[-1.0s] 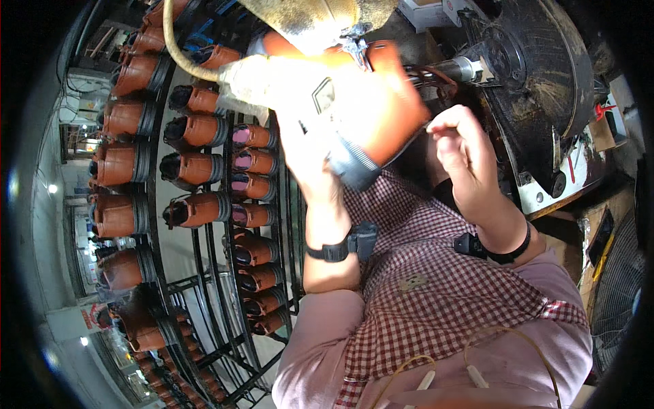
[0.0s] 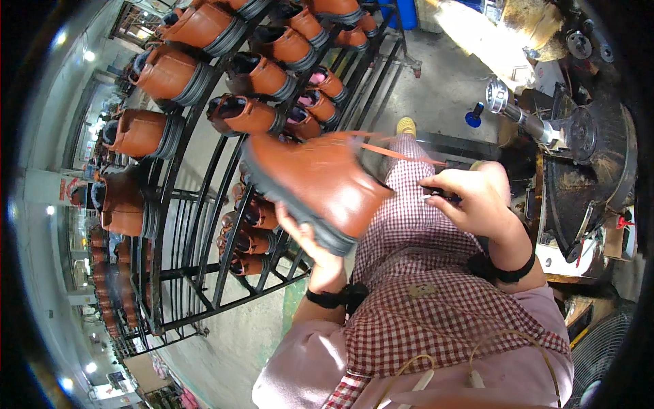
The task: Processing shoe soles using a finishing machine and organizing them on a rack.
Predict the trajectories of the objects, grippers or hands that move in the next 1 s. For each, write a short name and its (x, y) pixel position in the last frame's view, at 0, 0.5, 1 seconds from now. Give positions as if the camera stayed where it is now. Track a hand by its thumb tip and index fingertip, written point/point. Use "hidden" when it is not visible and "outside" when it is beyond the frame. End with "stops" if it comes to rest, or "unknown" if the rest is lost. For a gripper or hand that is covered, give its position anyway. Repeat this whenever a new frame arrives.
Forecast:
brown leather boot with black sole: (315, 189) (216, 177) (221, 168)
brown leather boot with black sole: (247, 115) (247, 115) (291, 128)
small thread snips: (441, 193) (440, 190) (435, 171)
left hand: (302, 222)/(282, 191) (229, 195)/(254, 173) (311, 122)/(300, 147)
right hand: (433, 201)/(427, 185) (434, 198)/(429, 178) (415, 171)/(420, 178)

